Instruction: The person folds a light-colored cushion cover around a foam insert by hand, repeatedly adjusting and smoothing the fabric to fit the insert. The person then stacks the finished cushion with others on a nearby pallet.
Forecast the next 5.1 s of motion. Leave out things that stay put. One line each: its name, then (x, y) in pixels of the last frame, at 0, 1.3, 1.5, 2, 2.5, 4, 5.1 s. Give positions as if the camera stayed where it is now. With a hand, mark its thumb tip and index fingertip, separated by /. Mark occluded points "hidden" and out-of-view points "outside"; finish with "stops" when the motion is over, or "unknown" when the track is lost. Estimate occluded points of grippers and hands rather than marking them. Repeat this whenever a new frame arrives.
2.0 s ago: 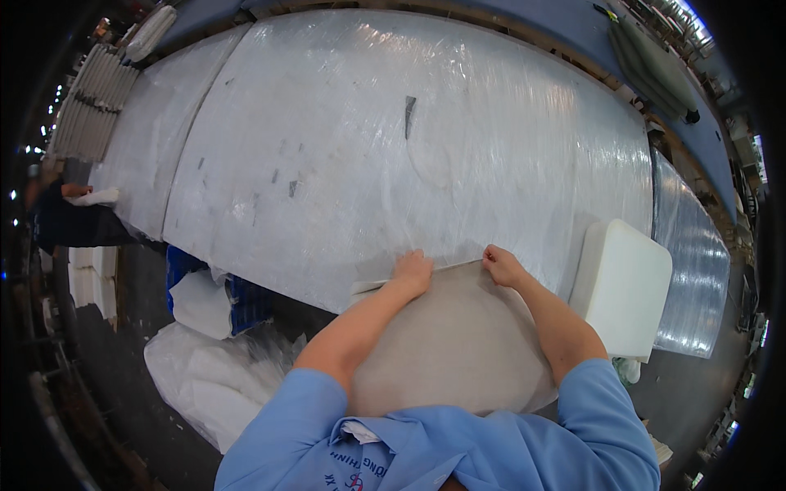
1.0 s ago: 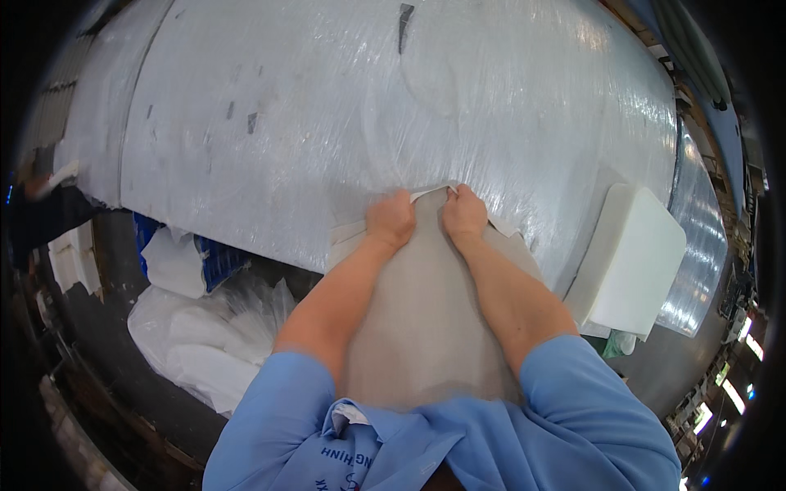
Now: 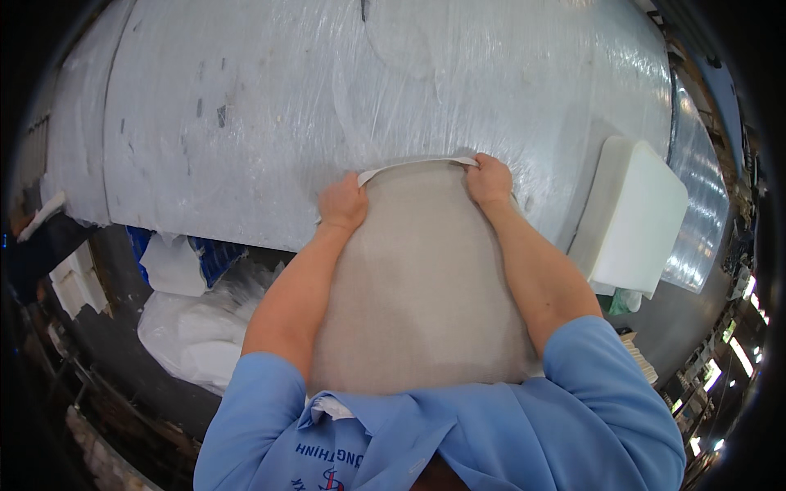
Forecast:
beige fabric-covered cushion: (420, 285) (432, 275) (433, 294) (457, 308) (436, 300) (576, 267) (568, 261)
left hand: (361, 187)/(355, 189) (298, 297)/(320, 291) (273, 311)/(309, 299) (390, 346)/(373, 326) (384, 327)/(342, 299) (547, 298)/(602, 241) (539, 323)/(567, 263)
right hand: (470, 169)/(471, 166) (561, 232)/(547, 223) (605, 270)/(564, 261) (601, 253)/(588, 217) (488, 308)/(525, 264) (565, 291)/(594, 228) (588, 269)/(568, 265)

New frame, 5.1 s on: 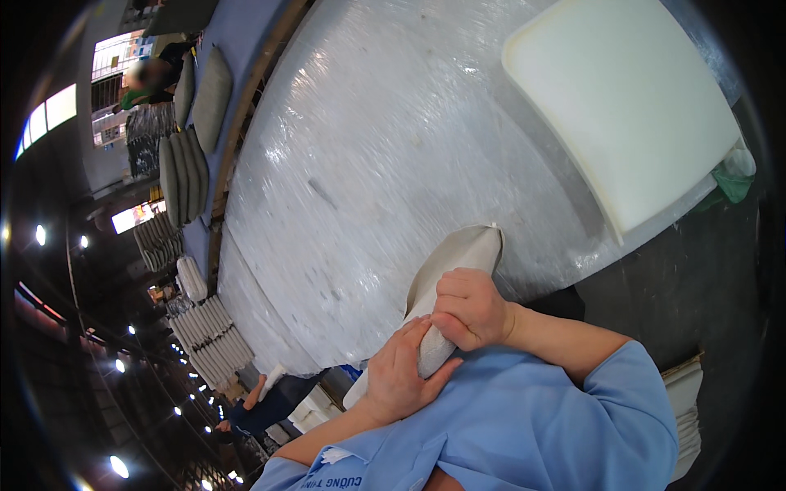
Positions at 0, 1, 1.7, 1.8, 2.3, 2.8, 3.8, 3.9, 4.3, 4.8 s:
beige fabric-covered cushion: (430, 319) (435, 322) (453, 318) (461, 319) (476, 312) (475, 315) (464, 317) (461, 316) (455, 313) (451, 310)
left hand: (458, 363)/(429, 322) (439, 361)/(422, 314) (448, 265)/(463, 252) (465, 243)/(478, 225) (466, 248)/(483, 208) (442, 241)/(459, 205) (424, 222)/(447, 208) (424, 221)/(446, 207) (429, 217)/(446, 209) (433, 218)/(446, 209)
right hand: (435, 320)/(444, 316) (447, 312)/(452, 298) (513, 285)/(502, 261) (506, 307)/(502, 261) (520, 327)/(527, 239) (509, 355)/(482, 300) (500, 309)/(474, 286) (487, 303)/(470, 290) (492, 260)/(472, 276) (472, 260)/(472, 267)

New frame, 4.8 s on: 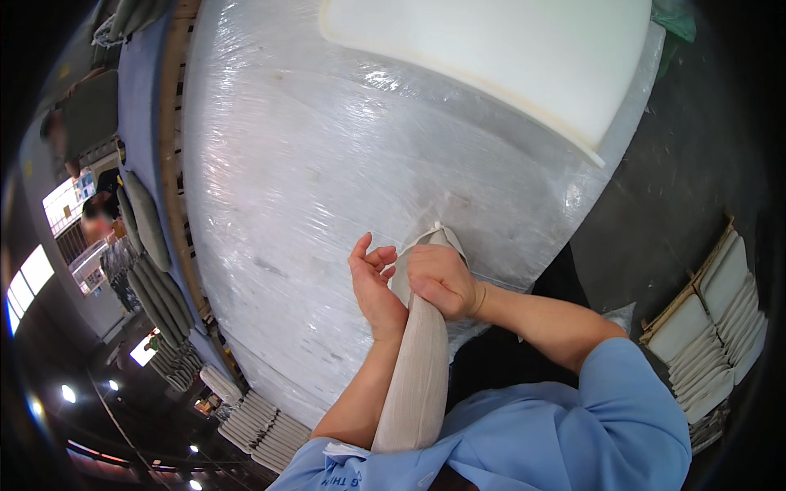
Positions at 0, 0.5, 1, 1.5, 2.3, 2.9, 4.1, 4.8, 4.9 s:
beige fabric-covered cushion: (420, 350) (423, 347) (426, 346) (430, 349) (426, 359) (423, 346) (456, 388) (471, 398) (468, 395)
left hand: (352, 257)/(370, 235) (352, 260)/(370, 239) (355, 261)/(370, 241) (359, 257)/(372, 237) (362, 258)/(376, 240) (391, 262)/(383, 249) (409, 374)/(399, 363) (414, 413)/(422, 397) (416, 416)/(423, 399)
right hand: (413, 286)/(424, 289) (438, 268)/(427, 267) (434, 224)/(428, 244) (411, 250)/(425, 266) (423, 299)/(422, 310) (392, 386)/(397, 372) (453, 351)/(449, 341) (415, 424)/(414, 414) (412, 423)/(417, 414)

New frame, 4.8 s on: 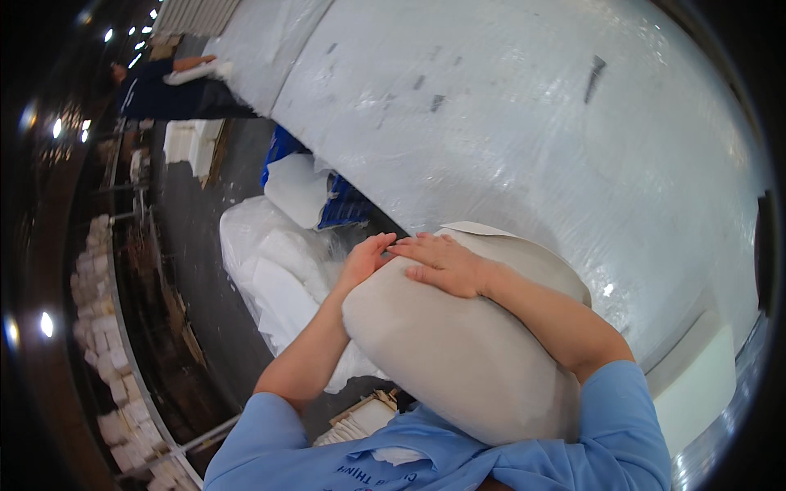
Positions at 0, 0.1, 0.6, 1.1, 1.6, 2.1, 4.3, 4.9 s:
beige fabric-covered cushion: (464, 344) (468, 340) (485, 324) (492, 309) (524, 288) (592, 252) (499, 330) (491, 347)
left hand: (380, 236)/(394, 234) (371, 236)/(391, 236) (422, 261)/(440, 245) (445, 260)/(476, 257) (472, 215)/(491, 170) (622, 227)/(638, 167) (437, 322)/(464, 312) (470, 361)/(440, 328)
right hand: (411, 276)/(400, 251) (406, 266)/(399, 254) (432, 236)/(433, 240) (461, 231)/(468, 220) (540, 152)/(529, 122) (677, 248)/(701, 209) (459, 364)/(486, 331) (448, 380)/(442, 334)

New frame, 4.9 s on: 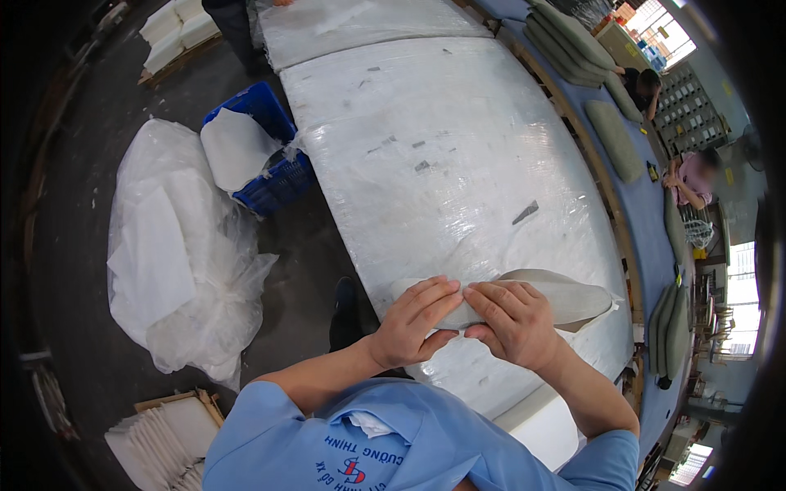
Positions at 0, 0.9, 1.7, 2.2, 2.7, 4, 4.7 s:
beige fabric-covered cushion: (497, 307) (525, 296) (544, 307) (542, 324) (525, 323) (514, 316) (512, 317)
left hand: (457, 328)/(458, 297) (489, 317)/(493, 277) (492, 334)/(505, 282) (507, 346)/(517, 286) (570, 322)/(575, 287) (609, 303)/(590, 315) (607, 304)/(586, 315)
right hand: (465, 328)/(473, 294) (511, 314)/(529, 287) (556, 311)/(562, 309) (590, 301)/(596, 297) (603, 316)/(605, 309) (623, 304)/(605, 315) (618, 305)/(601, 316)

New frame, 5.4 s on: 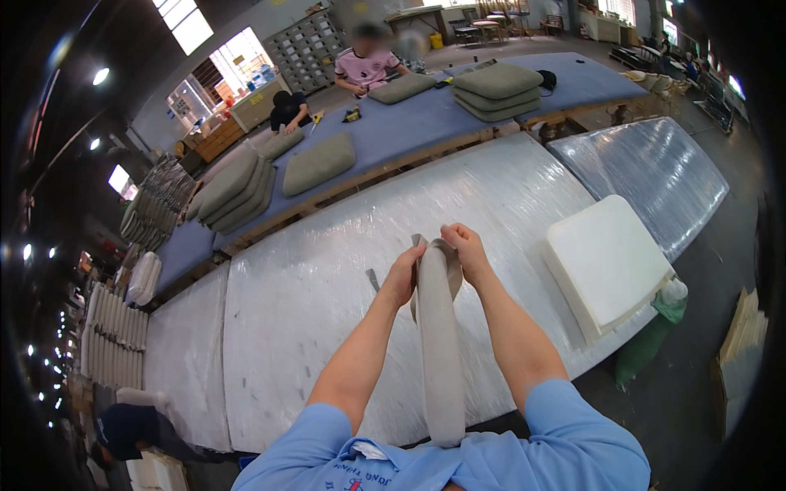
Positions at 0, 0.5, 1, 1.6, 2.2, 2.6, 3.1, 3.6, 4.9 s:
beige fabric-covered cushion: (440, 344) (430, 334) (428, 340) (423, 332) (418, 335) (417, 336) (421, 338) (425, 337) (427, 303)
left hand: (422, 241)/(435, 248) (406, 234)/(409, 236) (414, 204)/(416, 221) (411, 203)/(432, 228) (398, 235)/(421, 249) (402, 233)/(417, 245) (417, 240)/(421, 250) (417, 237)/(422, 251) (364, 218)/(377, 221)
right hand: (442, 225)/(441, 237) (433, 238)/(425, 248) (425, 246)/(422, 261) (430, 236)/(428, 239) (414, 214)/(421, 235) (405, 216)/(411, 229) (399, 226)/(407, 233) (390, 225)/(406, 234) (449, 270)/(430, 267)

